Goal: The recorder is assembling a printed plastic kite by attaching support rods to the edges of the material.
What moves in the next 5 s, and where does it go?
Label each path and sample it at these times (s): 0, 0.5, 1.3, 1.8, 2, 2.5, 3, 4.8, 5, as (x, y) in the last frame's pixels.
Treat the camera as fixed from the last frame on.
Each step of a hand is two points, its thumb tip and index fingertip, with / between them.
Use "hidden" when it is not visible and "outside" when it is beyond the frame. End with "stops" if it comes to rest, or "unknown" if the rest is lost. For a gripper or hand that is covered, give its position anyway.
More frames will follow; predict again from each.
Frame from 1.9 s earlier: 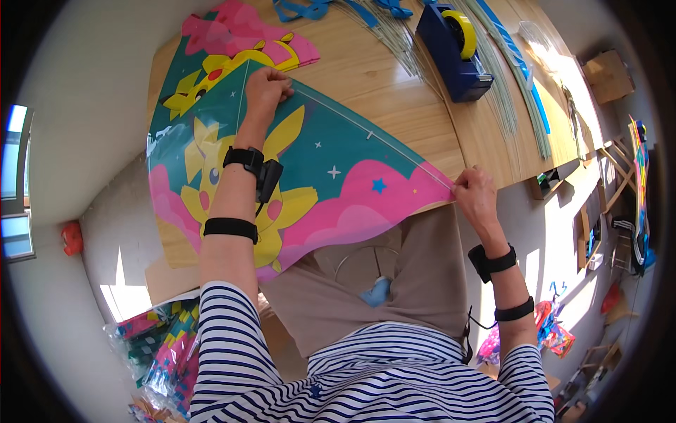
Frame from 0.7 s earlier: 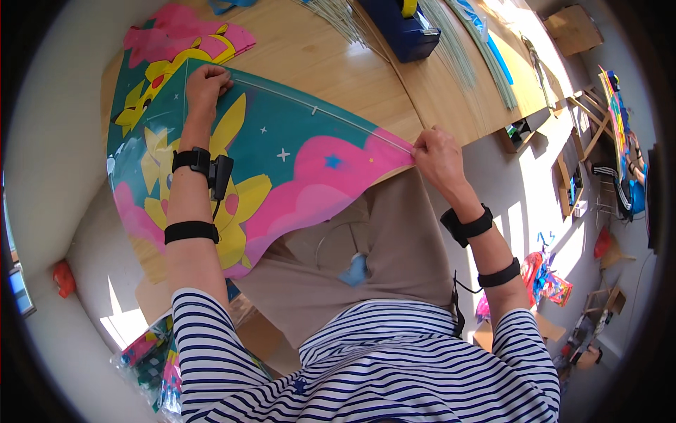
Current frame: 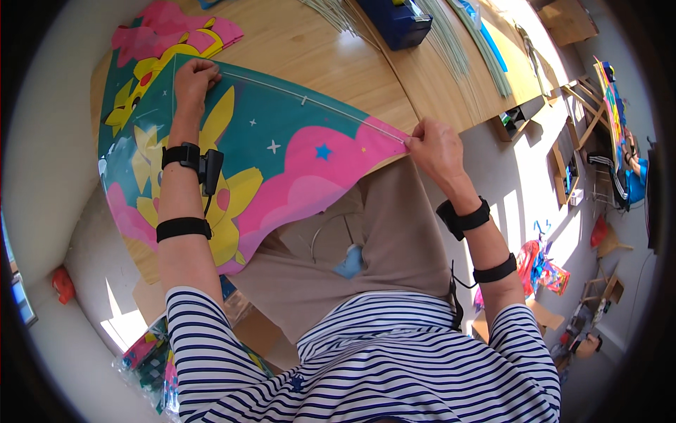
thin pale support rod: (311, 100) (308, 101) (295, 91) (282, 82) (282, 81) (283, 83) (289, 81) (292, 98) (276, 101)
left hand: (217, 66)/(214, 65) (215, 67)/(213, 64) (216, 68)/(213, 67) (219, 68)/(215, 66) (217, 68)/(214, 68) (218, 67)/(214, 66) (220, 65)/(216, 65) (257, 97)/(232, 65) (259, 99)/(231, 65)
right hand: (411, 139)/(418, 139) (420, 134)/(421, 131) (384, 130)/(389, 128) (386, 130)/(391, 128) (385, 130)/(391, 129) (384, 130)/(391, 130) (385, 128)/(391, 129) (402, 131)/(407, 132) (376, 108)/(380, 105)

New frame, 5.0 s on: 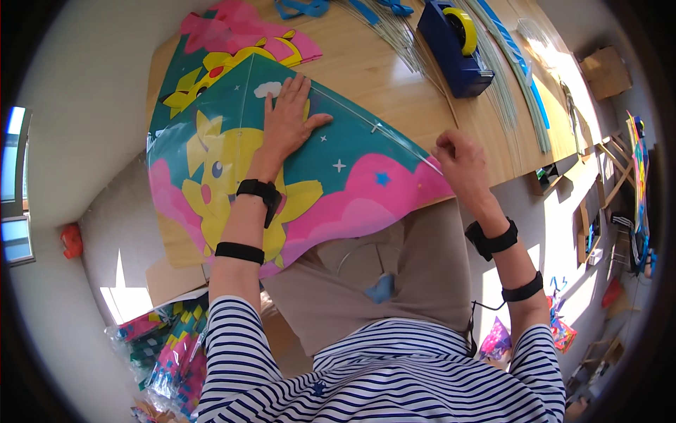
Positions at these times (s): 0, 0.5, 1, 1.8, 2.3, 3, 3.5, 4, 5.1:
teal and pink Pikachu kite sheet: (284, 169) (283, 164) (287, 163) (286, 166) (285, 168) (275, 182) (282, 183) (286, 182) (287, 193)
thin pale support rod: (376, 127) (352, 107) (371, 122) (393, 140) (410, 158) stops
left hand: (329, 117)/(308, 79) (336, 129)/(313, 80) (336, 126)/(311, 79) unknown
right hand: (436, 149)/(440, 147) (324, 83)/(325, 83) (386, 119)/(388, 121) (405, 140)/(404, 139) (472, 191)/(472, 190) (427, 200)/(438, 162) (436, 188)/(444, 162) (445, 185)/(443, 176) (442, 196)/(443, 200)

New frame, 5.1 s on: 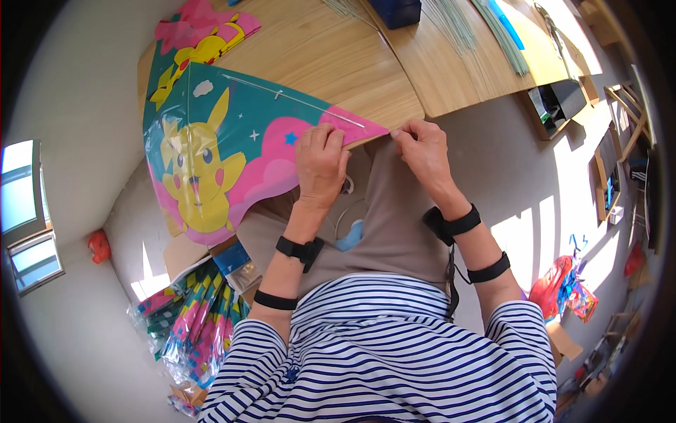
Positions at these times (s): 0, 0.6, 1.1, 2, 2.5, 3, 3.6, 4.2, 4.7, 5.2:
teal and pink Pikachu kite sheet: (232, 150) (234, 151) (168, 151) (224, 164) (248, 153) (245, 140) stops
thin pale support rod: (296, 99) (303, 107) (146, 105) (271, 100) (318, 97) (318, 97) (330, 84) stops
left hand: (347, 152)/(341, 133) (351, 147)/(351, 139) (117, 156)/(114, 155) (309, 141)/(302, 119) (290, 138)/(265, 117) (307, 116)/(295, 102) (386, 112)/(378, 107) stops
right hand: (395, 132)/(399, 137) (399, 141)/(402, 145) (403, 143)/(403, 149) (412, 134)/(409, 148) (409, 122)/(403, 139) (411, 118)/(416, 122) (403, 115)/(410, 119) stops

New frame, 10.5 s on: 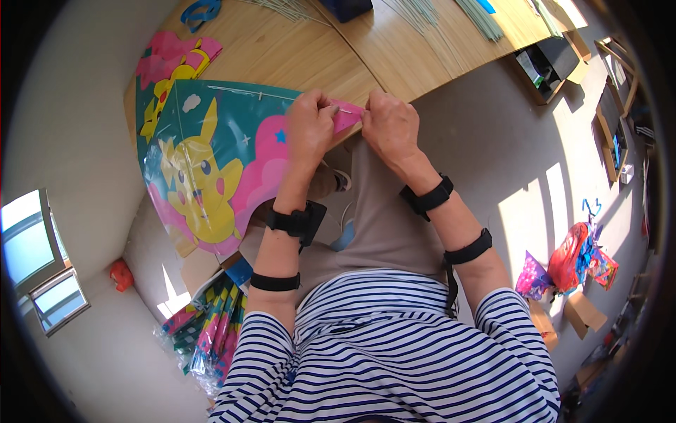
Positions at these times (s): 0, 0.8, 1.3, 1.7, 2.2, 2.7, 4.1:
left hand: (330, 106)/(325, 106) (271, 90)/(274, 89) (284, 79)/(291, 86) (301, 83)/(307, 89) (302, 94)/(296, 88) (330, 135)/(308, 99) (332, 136)/(309, 100)
right hand: (367, 110)/(373, 109) (371, 109)/(378, 109) (358, 102)/(360, 98) (309, 89)/(314, 74) (334, 80)/(338, 79) (351, 87)/(354, 78) (358, 90)/(357, 90)

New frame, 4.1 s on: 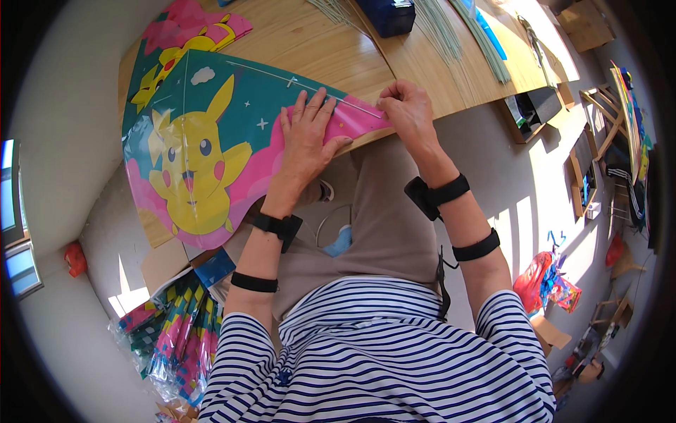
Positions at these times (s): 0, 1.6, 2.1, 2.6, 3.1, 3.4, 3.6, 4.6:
left hand: (347, 140)/(332, 100) (349, 112)/(348, 104) (343, 109)/(343, 107) (313, 84)/(318, 76) (268, 62)/(276, 53) (288, 65)/(296, 57) (313, 70)/(317, 60) (317, 100)/(308, 76)
right hand: (384, 101)/(381, 101) (382, 107)/(379, 104) (381, 114)/(378, 113) (381, 114)/(377, 113) (382, 116)/(377, 114) (380, 114)/(380, 112) (372, 108)/(374, 101) (369, 92)/(372, 95)

